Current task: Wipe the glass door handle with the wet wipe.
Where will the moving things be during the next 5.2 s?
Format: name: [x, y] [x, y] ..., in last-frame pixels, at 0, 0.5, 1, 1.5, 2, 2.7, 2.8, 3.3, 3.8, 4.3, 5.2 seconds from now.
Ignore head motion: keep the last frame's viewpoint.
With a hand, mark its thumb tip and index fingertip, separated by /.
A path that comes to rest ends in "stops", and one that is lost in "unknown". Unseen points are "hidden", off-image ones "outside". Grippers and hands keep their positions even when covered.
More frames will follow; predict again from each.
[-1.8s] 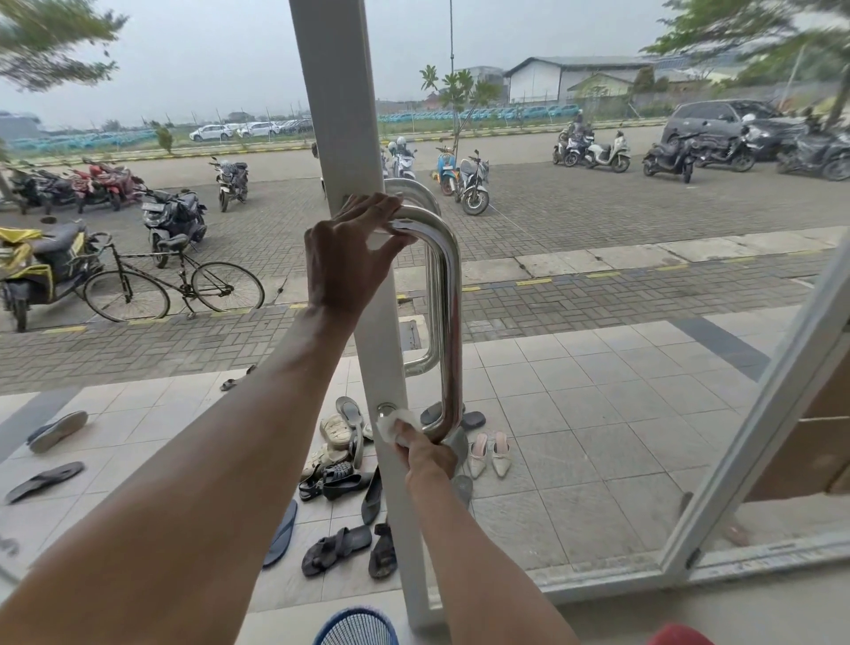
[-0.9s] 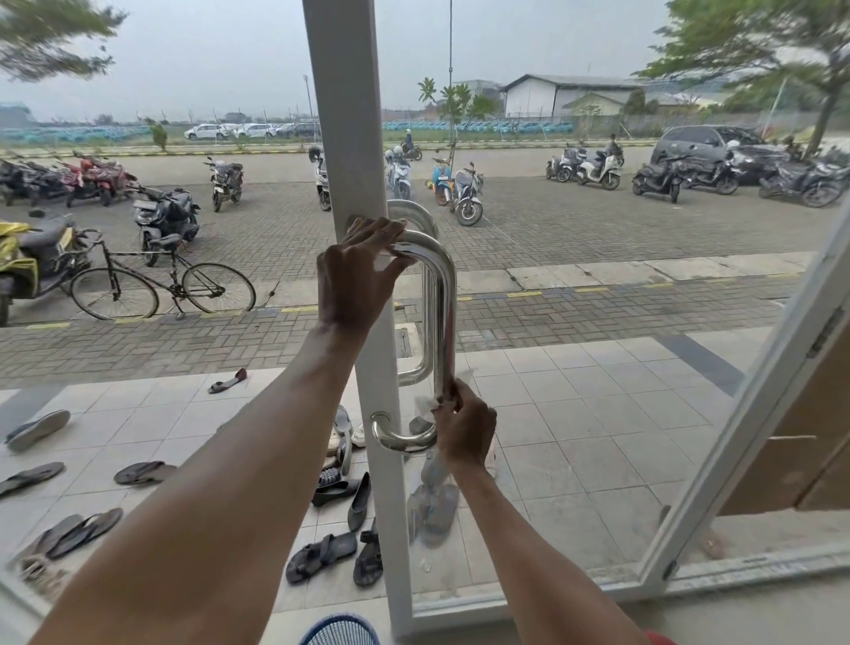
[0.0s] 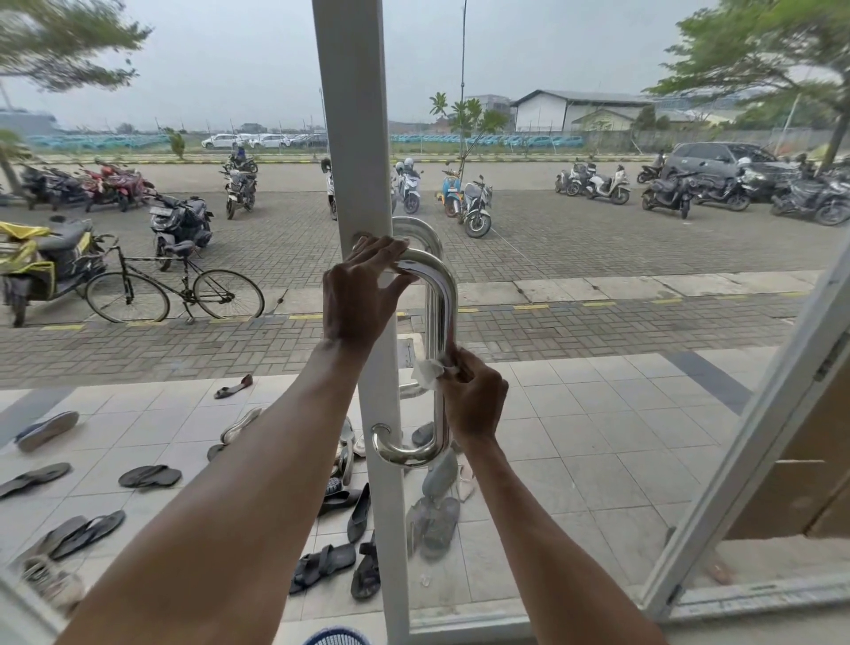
white wet wipe: [428, 372] [425, 396] [432, 387] [432, 316] [428, 293] [377, 272] [373, 270] [393, 275] [367, 257] [373, 255] [372, 269]
left hand: [414, 273]/[401, 244] [415, 274]/[402, 245] [416, 278]/[403, 247] [413, 280]/[403, 243] [391, 279]/[390, 241] [374, 297]/[371, 242] [373, 300]/[368, 245] [390, 280]/[399, 256] [353, 278]/[360, 278] [364, 273]/[381, 242] [359, 277]/[365, 246]
right hand: [442, 361]/[444, 352] [440, 389]/[440, 383] [440, 380]/[440, 369] [434, 303]/[442, 299] [434, 275]/[434, 270] [377, 270]/[394, 263] [368, 271]/[386, 260] [389, 271]/[405, 249] [423, 296]/[448, 291] stops

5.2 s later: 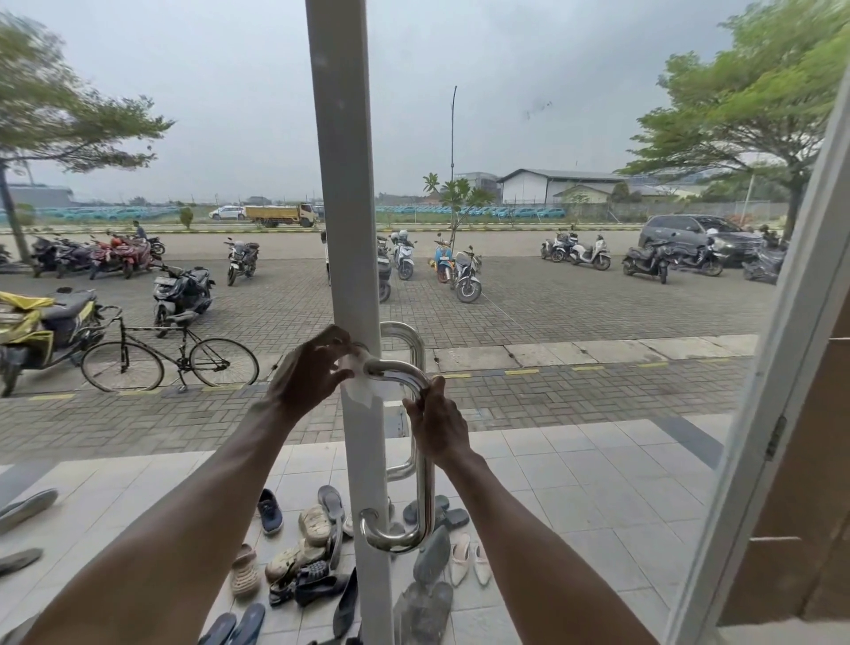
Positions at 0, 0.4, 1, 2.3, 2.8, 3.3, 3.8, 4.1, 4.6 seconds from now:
white wet wipe: [361, 376] [363, 383] [368, 381] [380, 384] [389, 385] [391, 385] [397, 380] [404, 382] [418, 384]
left hand: [351, 383]/[356, 358] [358, 381]/[374, 359] [360, 377]/[375, 359] [378, 388]/[376, 360] [389, 389]/[381, 357] [397, 388]/[388, 356] [396, 392]/[397, 358] [399, 393]/[406, 357] [408, 390]/[426, 368]
right hand: [407, 399]/[431, 390] [406, 398]/[432, 388] [407, 400]/[429, 394] [406, 405]/[431, 395] [410, 451]/[429, 443] [412, 470]/[431, 460] [412, 480]/[432, 467] stops

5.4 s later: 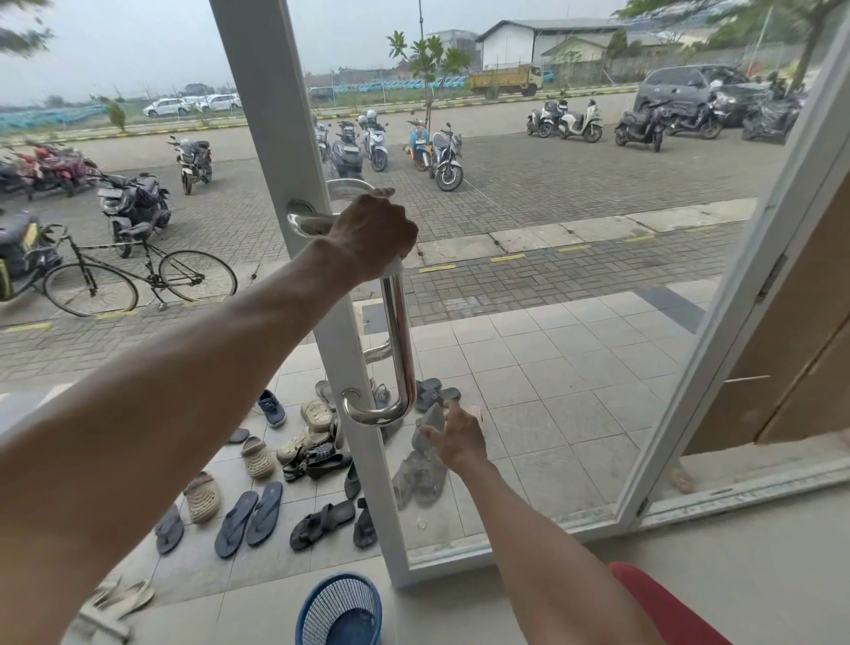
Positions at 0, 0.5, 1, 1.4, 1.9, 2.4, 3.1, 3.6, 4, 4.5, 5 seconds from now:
white wet wipe: [393, 266] hidden hidden hidden hidden hidden [422, 405] [377, 426] [360, 397] [363, 405] hidden
left hand: [392, 247]/[396, 242] [400, 282]/[393, 304] [396, 298]/[394, 321] [396, 317]/[399, 335] [405, 370]/[406, 386] [377, 414]/[383, 418] [371, 433]/[384, 427] [359, 469]/[369, 423] [349, 450]/[350, 409] [354, 450]/[359, 428] [399, 435]/[398, 426]
right hand: [421, 430]/[444, 405] [430, 427]/[450, 412] [429, 433]/[448, 420] [433, 429]/[450, 419] [438, 403]/[456, 388] [441, 394]/[461, 372] [441, 381]/[462, 356] [432, 373]/[452, 351] [426, 369]/[446, 347] [407, 364]/[430, 344] [419, 367]/[433, 343]

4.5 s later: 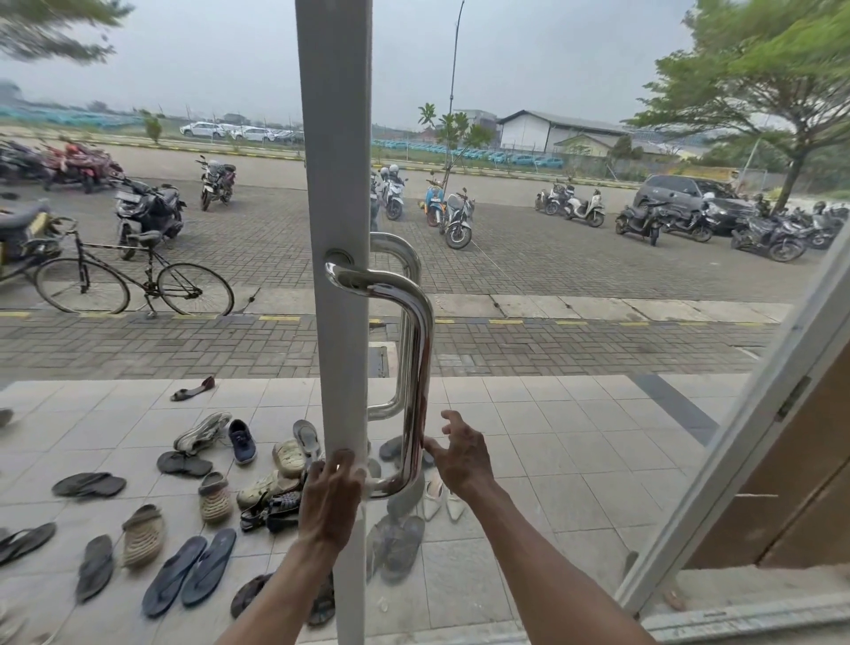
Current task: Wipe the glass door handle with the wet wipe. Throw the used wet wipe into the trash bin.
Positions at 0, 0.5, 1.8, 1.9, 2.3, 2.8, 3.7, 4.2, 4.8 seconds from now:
white wet wipe: [359, 472] hidden [409, 456] [411, 439] [420, 355] [371, 292] [306, 334] [199, 495] outside
left hand: [341, 524]/[351, 498] [395, 515]/[395, 504] [421, 465]/[408, 473] [419, 451]/[413, 453] [419, 354]/[420, 345] [369, 315]/[372, 303] [203, 298]/[212, 293] [184, 499]/[184, 497] outside
right hand: [417, 435]/[443, 414] [429, 440]/[446, 414] [405, 465]/[414, 455] [407, 449]/[416, 440] [413, 352]/[428, 357] [354, 284]/[375, 290] [220, 305]/[212, 304] [183, 495]/[211, 472] outside

